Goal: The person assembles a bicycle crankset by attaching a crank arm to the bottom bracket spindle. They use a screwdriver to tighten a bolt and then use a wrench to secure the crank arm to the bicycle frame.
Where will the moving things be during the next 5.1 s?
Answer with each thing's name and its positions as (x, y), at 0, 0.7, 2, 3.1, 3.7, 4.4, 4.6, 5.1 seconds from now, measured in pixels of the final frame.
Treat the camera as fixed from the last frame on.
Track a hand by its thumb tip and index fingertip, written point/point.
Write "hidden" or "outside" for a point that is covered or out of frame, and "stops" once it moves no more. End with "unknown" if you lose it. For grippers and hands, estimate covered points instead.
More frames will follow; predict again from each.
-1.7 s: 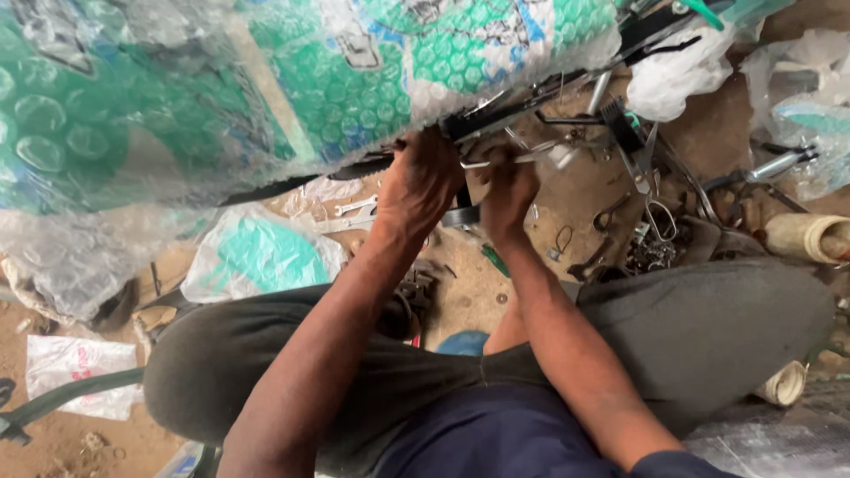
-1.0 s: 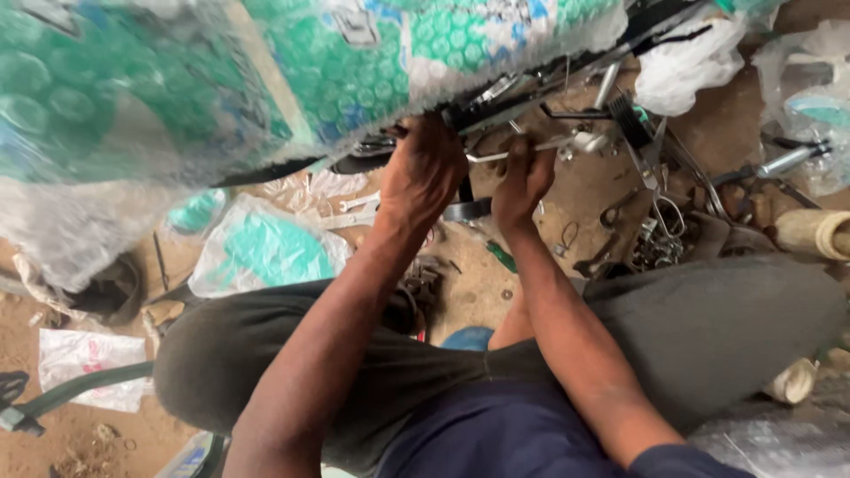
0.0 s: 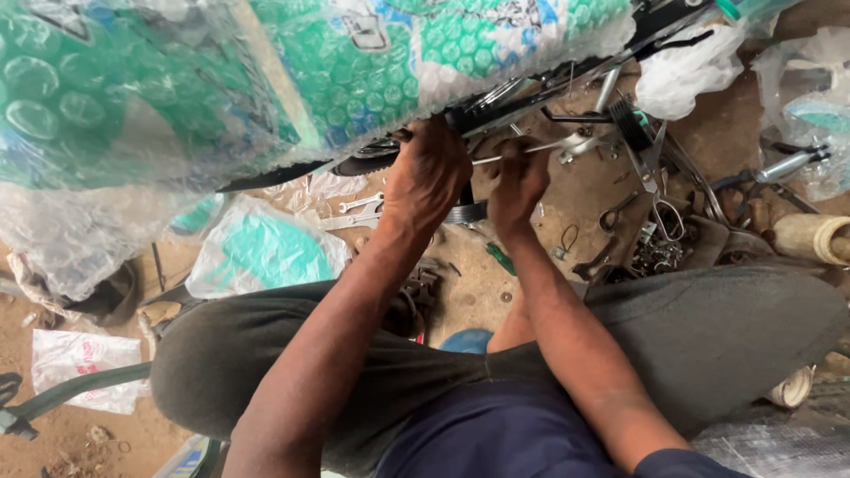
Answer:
silver wrench: (529, 151) (539, 153) (543, 140) (514, 150) (533, 143) (532, 142) (503, 156) (530, 142)
right hand: (510, 142)/(510, 141) (535, 138)/(531, 140) (539, 135)/(534, 136) (516, 143)/(512, 142) (519, 137)/(513, 137) (537, 134)/(532, 137) (521, 140)/(505, 139) (537, 130)/(532, 133)

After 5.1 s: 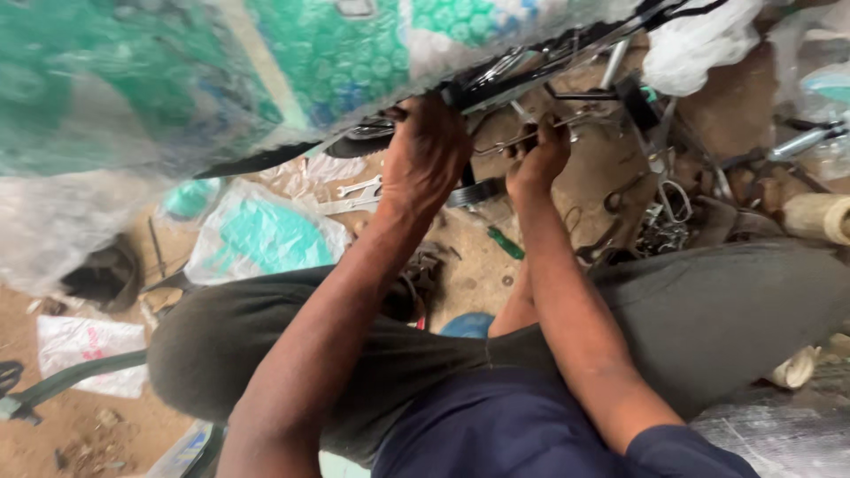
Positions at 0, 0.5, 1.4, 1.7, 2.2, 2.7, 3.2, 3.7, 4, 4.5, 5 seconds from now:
silver wrench: (534, 135) hidden hidden (547, 122) (545, 159) hidden hidden hidden hidden hidden (516, 168)
left hand: (446, 140)/(433, 128) (449, 144)/(439, 133) (454, 146)/(445, 134) (450, 145)/(441, 135) (501, 184)/(486, 165) (613, 262)/(614, 242) (639, 274)/(651, 248) (646, 293)/(657, 268) (621, 288)/(630, 269) (537, 213)/(534, 213) (481, 166)/(468, 168)
right hand: (541, 123)/(535, 126) (532, 120)/(527, 120) (533, 122)/(524, 128) (552, 119)/(544, 124) (531, 160)/(528, 160) (607, 207)/(597, 212) (667, 251)/(658, 257) (665, 251)/(656, 259) (647, 239)/(639, 248) (524, 177)/(525, 183) (503, 173)/(498, 169)

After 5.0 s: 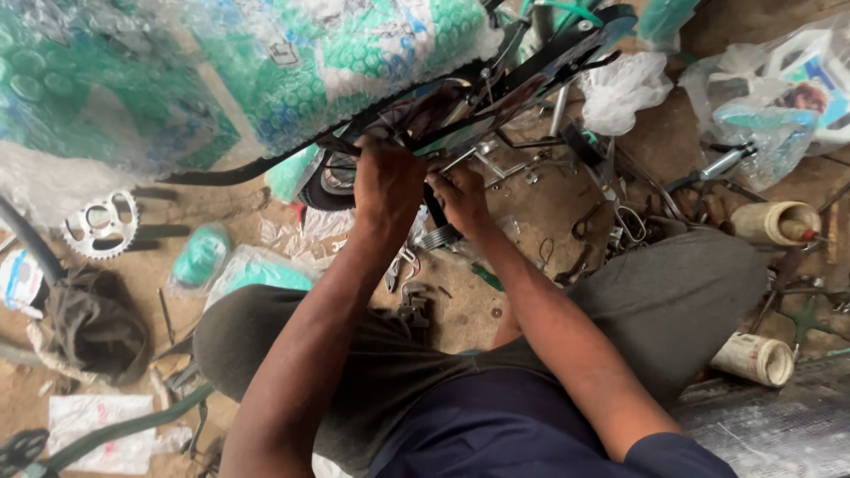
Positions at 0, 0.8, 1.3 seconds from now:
left hand: (405, 172)/(397, 176) (401, 176)/(394, 173) (387, 136)/(382, 142)
right hand: (433, 177)/(430, 175) (457, 185)/(462, 179) (503, 212)/(479, 221)

